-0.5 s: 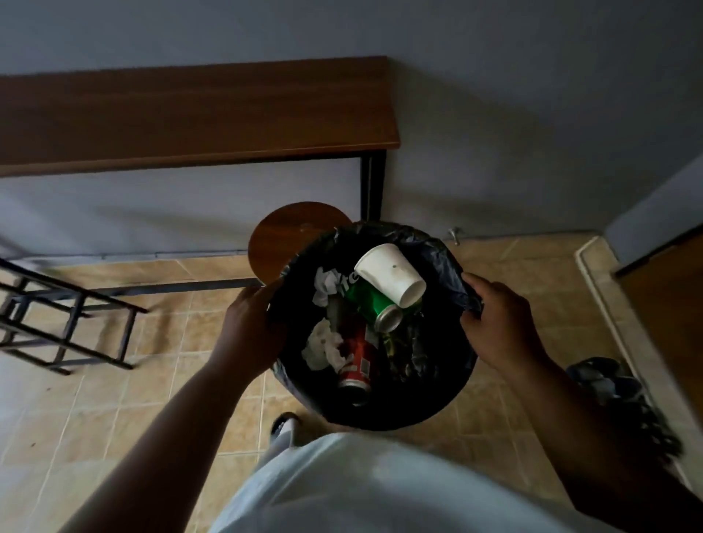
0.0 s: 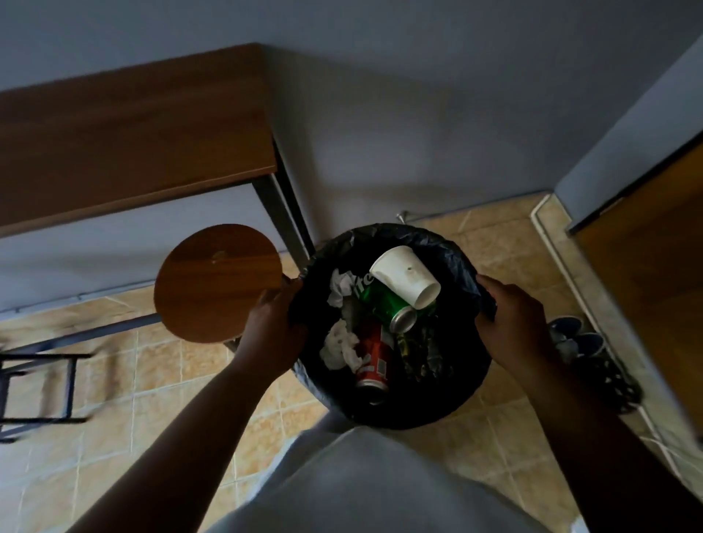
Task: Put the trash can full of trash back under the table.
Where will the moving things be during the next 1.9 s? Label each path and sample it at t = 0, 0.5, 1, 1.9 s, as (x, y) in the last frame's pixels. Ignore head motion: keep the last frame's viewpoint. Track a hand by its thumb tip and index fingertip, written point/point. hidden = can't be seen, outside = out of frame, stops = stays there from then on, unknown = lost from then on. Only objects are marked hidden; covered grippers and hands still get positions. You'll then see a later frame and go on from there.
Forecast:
round trash can with black liner, full of trash: (392, 325) (421, 242) (402, 257) (370, 268)
left hand: (300, 317)/(303, 284) (352, 245)/(350, 219) (364, 276)/(352, 260) (345, 282)/(341, 271)
right hand: (478, 312)/(479, 274) (487, 237)/(487, 206) (438, 241)/(434, 223) (397, 261)/(396, 248)

